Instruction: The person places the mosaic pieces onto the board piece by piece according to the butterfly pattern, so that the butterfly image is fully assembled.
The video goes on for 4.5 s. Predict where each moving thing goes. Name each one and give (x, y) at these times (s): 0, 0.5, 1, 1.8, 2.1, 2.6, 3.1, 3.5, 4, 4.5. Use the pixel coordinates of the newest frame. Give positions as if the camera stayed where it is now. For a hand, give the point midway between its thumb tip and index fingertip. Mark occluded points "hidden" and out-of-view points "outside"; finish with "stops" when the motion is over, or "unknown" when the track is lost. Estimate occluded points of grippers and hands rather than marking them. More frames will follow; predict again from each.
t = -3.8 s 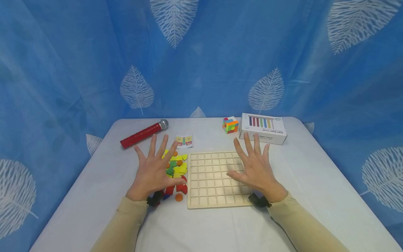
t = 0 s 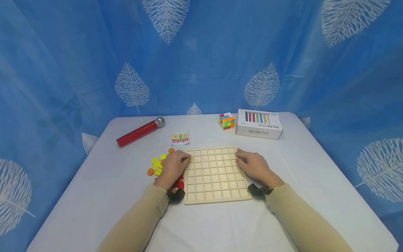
yellow mosaic tile: hidden hidden hidden (164, 157) (164, 158) (163, 157) (174, 153) (196, 155) (198, 159) (198, 159)
left hand: (191, 158) (192, 161) (190, 159) (164, 156) (165, 157) (164, 159) (174, 153) (195, 155) stops

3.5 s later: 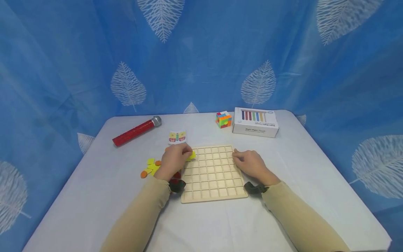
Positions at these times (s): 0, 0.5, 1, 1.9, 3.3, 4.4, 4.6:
yellow mosaic tile: (166, 154) (166, 154) (166, 154) (166, 154) (188, 152) (201, 157) (202, 157)
left hand: (192, 154) (195, 155) (194, 156) (168, 154) (186, 151) (202, 155) (202, 156)

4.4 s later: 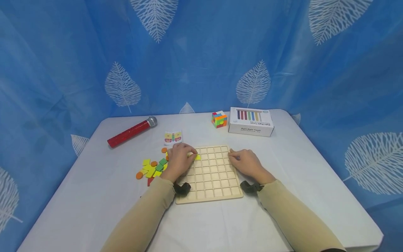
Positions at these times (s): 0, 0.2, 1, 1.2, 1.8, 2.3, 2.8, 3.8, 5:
orange round mosaic piece: (164, 150) (164, 150) (164, 150) (164, 150) (165, 150) (165, 151) (165, 153) (177, 148) (204, 156)
left hand: (198, 155) (198, 156) (165, 149) (165, 150) (166, 152) (166, 154) (165, 156) (176, 147) (196, 150)

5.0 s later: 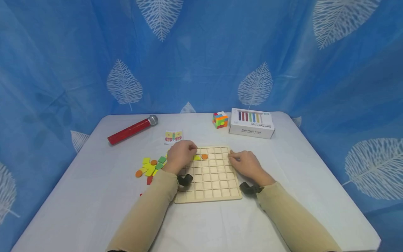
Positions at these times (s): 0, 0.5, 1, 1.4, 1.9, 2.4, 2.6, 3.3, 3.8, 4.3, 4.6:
yellow mosaic tile: (147, 167) (147, 167) (147, 167) (147, 167) (146, 165) (152, 157) (161, 151) (208, 152) (212, 156) stops
left hand: (197, 150) (156, 150) (143, 157) (147, 164) (147, 168) (151, 157) (162, 151) (208, 151) (214, 153) stops

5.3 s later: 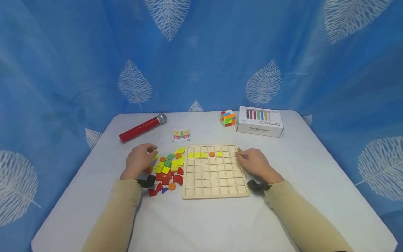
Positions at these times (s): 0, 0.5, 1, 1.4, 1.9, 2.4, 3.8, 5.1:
yellow mosaic tile: (156, 157) (156, 156) (156, 155) (183, 154) (219, 154) (227, 153) stops
left hand: (159, 152) (155, 157) (155, 154) (182, 153) (218, 152) (226, 151) (149, 166) (154, 168)

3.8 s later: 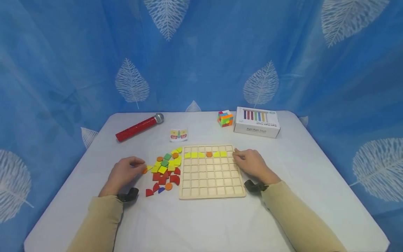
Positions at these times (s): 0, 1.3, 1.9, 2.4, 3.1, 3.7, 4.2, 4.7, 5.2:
yellow mosaic tile: (149, 167) (152, 163) (152, 159) (168, 156) (223, 149) (232, 152) stops
left hand: (146, 166) (151, 168) (151, 160) (168, 156) (221, 147) (232, 150) (231, 153) (178, 150) (157, 165)

